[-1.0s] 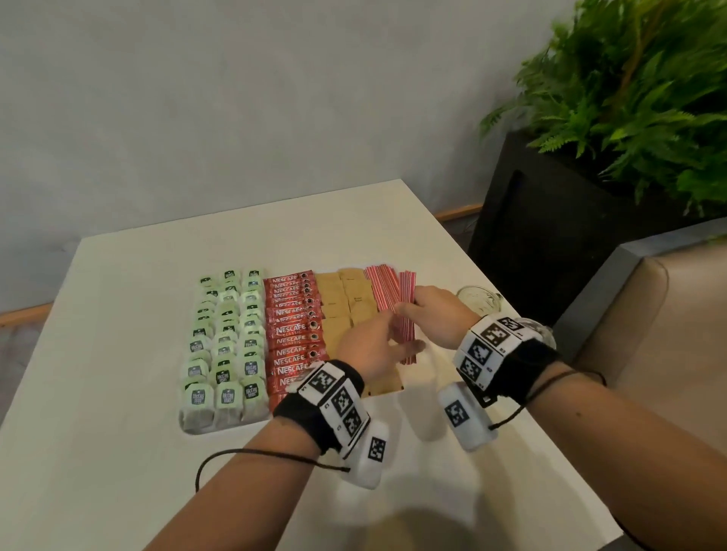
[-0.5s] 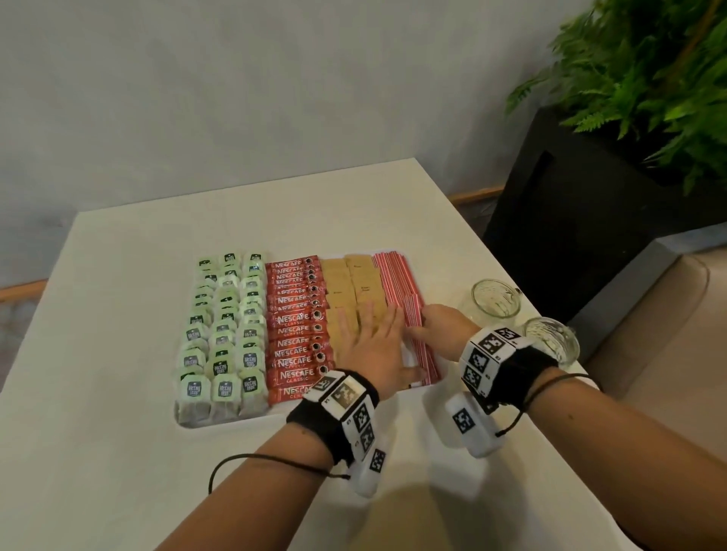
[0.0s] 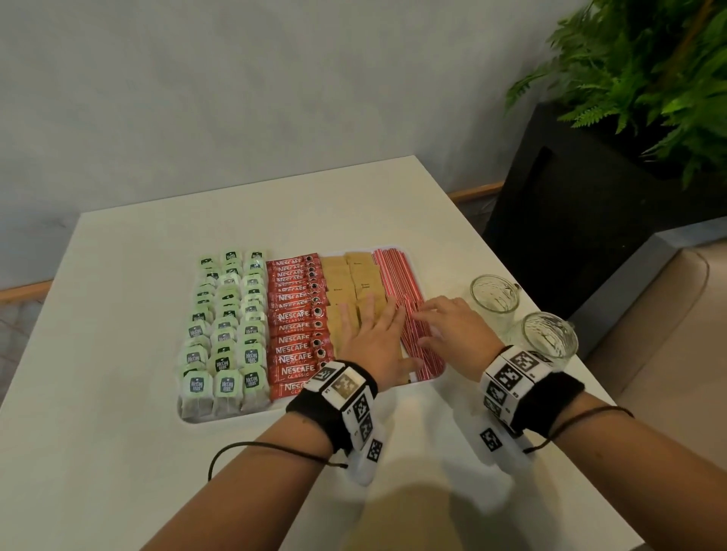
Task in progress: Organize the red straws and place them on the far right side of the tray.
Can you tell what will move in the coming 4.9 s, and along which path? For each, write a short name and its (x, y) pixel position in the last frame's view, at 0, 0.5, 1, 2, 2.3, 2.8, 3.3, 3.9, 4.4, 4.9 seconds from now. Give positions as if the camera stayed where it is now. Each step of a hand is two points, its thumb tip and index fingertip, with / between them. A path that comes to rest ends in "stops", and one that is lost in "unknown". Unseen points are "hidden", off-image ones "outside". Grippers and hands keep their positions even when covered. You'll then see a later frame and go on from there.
bunch of red striped straws: (416, 327) (414, 323) (416, 323) (415, 322) (414, 322) (417, 321) (415, 321) (413, 319) (410, 321) (362, 285)
left hand: (424, 356)/(401, 300) (406, 328)/(400, 284) (412, 312)/(415, 288) (422, 323)/(402, 280) (420, 305)/(412, 283) (424, 343)/(403, 287) (422, 362)/(397, 293) (424, 370)/(401, 297) (406, 373)/(365, 289) (294, 409)/(196, 327)
right hand: (416, 338)/(410, 306) (432, 356)/(424, 303) (432, 350)/(428, 297) (432, 354)/(423, 297) (429, 351)/(419, 297) (428, 318)/(430, 291) (419, 334)/(420, 296) (423, 346)/(416, 296) (399, 351)/(417, 283) (366, 398)/(414, 280)

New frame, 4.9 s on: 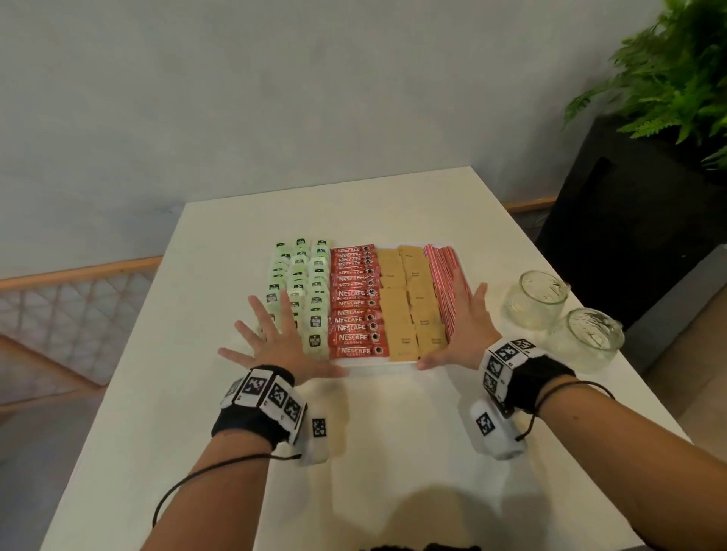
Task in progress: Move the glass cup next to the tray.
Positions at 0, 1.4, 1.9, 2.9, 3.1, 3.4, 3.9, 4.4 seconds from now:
white tray of tea bags and sachets: (363, 303) (322, 282) stops
clear glass cup: (536, 300) (536, 300) (536, 300) (447, 231) (445, 224) stops
clear glass cup: (585, 340) (585, 340) (536, 357) (402, 251) (401, 250) (405, 248) (442, 253) (462, 274)
left hand: (351, 368)/(278, 290) (455, 316)/(434, 298) (603, 392)/(541, 334) (433, 242)/(399, 218) (431, 239)/(400, 218) (437, 237)/(402, 220) (465, 223)/(424, 216) (487, 279)/(444, 254)
right hand: (413, 367)/(464, 268) (538, 341)/(556, 255) (565, 323)/(588, 282) (441, 237)/(461, 209) (437, 230)/(458, 205) (441, 231)/(467, 192) (467, 227)/(454, 244) (475, 247)/(475, 265)

